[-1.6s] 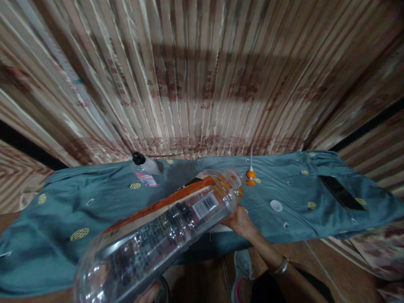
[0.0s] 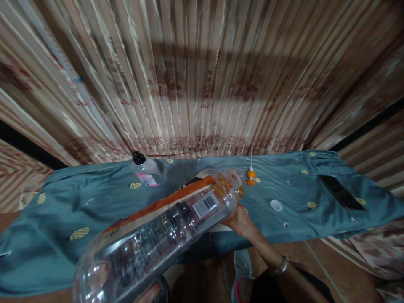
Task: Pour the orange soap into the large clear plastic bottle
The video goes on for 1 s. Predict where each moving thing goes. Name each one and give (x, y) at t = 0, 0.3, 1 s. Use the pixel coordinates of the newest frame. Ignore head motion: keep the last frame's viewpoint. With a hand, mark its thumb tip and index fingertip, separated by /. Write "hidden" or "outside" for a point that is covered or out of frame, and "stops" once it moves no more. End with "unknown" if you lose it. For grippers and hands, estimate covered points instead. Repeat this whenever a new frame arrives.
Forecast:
right hand: (215, 215)/(220, 211) (215, 215)/(219, 211) (219, 213)/(227, 187)

